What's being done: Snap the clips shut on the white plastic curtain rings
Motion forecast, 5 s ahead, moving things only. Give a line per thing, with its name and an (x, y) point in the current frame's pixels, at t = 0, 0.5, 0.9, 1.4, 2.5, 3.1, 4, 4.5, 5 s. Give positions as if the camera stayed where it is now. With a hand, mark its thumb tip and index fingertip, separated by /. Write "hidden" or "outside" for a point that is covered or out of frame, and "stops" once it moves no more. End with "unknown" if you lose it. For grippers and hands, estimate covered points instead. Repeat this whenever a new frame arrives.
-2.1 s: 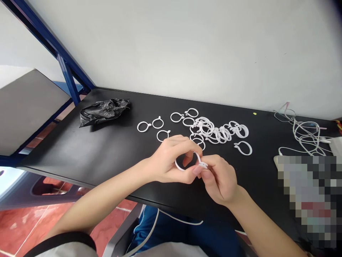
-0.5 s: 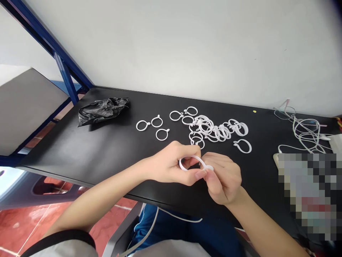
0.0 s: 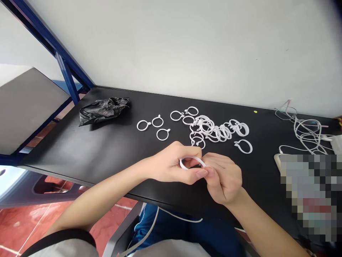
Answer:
white plastic curtain ring: (192, 163) (192, 164) (192, 164) (192, 166) (191, 163) (190, 164) (187, 164) stops
left hand: (206, 175)/(188, 169) (205, 176)/(189, 169) (204, 175)/(189, 170) (205, 177)/(189, 172) (202, 173)/(192, 173) (201, 173)/(191, 174) (195, 173)/(186, 171) (198, 173)/(184, 170) (203, 170)/(190, 173)
right hand: (206, 167)/(204, 184) (205, 167)/(204, 184) (206, 168)/(207, 186) (208, 171)/(203, 187) (208, 172)/(207, 185) (208, 174)/(203, 185) (204, 174)/(202, 183) (204, 170)/(197, 176) (204, 175)/(197, 176)

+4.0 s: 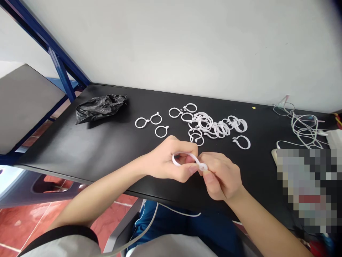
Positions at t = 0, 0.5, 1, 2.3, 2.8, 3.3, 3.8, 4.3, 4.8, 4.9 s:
white plastic curtain ring: (186, 159) (184, 157) (186, 157) (151, 113) (159, 120) (155, 122) (151, 124) stops
white plastic curtain ring: (174, 112) (174, 112) (174, 112) (174, 112) (174, 112) (174, 112) (176, 113) (199, 129) (204, 153) (200, 156)
left hand: (194, 168)/(185, 167) (197, 169)/(183, 166) (202, 165)/(189, 169) (154, 105)/(157, 110) (160, 117)/(159, 118) (166, 117)/(163, 114) (177, 117)/(174, 117) (199, 137)/(200, 136) (202, 169)/(203, 136) (201, 178)/(207, 139)
right hand: (203, 169)/(201, 179) (203, 166)/(196, 172) (203, 170)/(196, 172) (246, 124)/(240, 123) (231, 135)/(221, 134) (226, 133)/(220, 132) (226, 136)/(219, 134) (206, 135)/(209, 120) (210, 161)/(214, 159) (208, 165)/(208, 162)

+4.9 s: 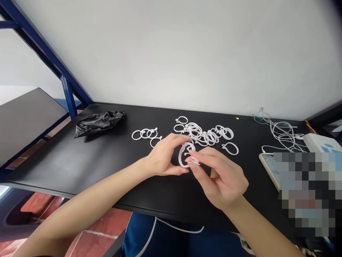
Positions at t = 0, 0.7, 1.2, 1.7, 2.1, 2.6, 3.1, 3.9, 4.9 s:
white plastic curtain ring: (186, 155) (183, 167) (182, 167) (184, 167) (184, 170) (184, 172) (184, 173) stops
left hand: (189, 177)/(191, 140) (189, 184)/(198, 152) (185, 180)/(195, 155) (188, 182)/(195, 154) (192, 189)/(194, 161) (191, 188)/(197, 161) (192, 192)/(195, 164) (192, 191)/(196, 164) (193, 188)/(194, 161)
right hand: (193, 162)/(188, 154) (189, 168)/(183, 165) (184, 170)/(185, 171) (185, 169)/(189, 172) (186, 170)/(190, 173) (185, 171)/(189, 173) (183, 174)/(188, 178) (184, 173)/(188, 179) (181, 173)/(188, 166)

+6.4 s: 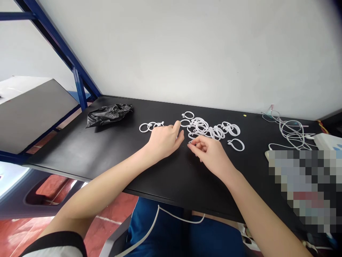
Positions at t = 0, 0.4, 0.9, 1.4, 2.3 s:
white plastic curtain ring: (194, 142) (194, 144) (193, 154) (192, 157) (192, 157)
left hand: (181, 132)/(176, 131) (201, 152)/(196, 139) (200, 163)/(198, 151) (197, 163)/(191, 155) (198, 161)/(191, 155)
right hand: (188, 145)/(191, 149) (193, 138)/(195, 143) (190, 152)/(197, 148) (188, 154)/(194, 150) (189, 153)/(193, 153)

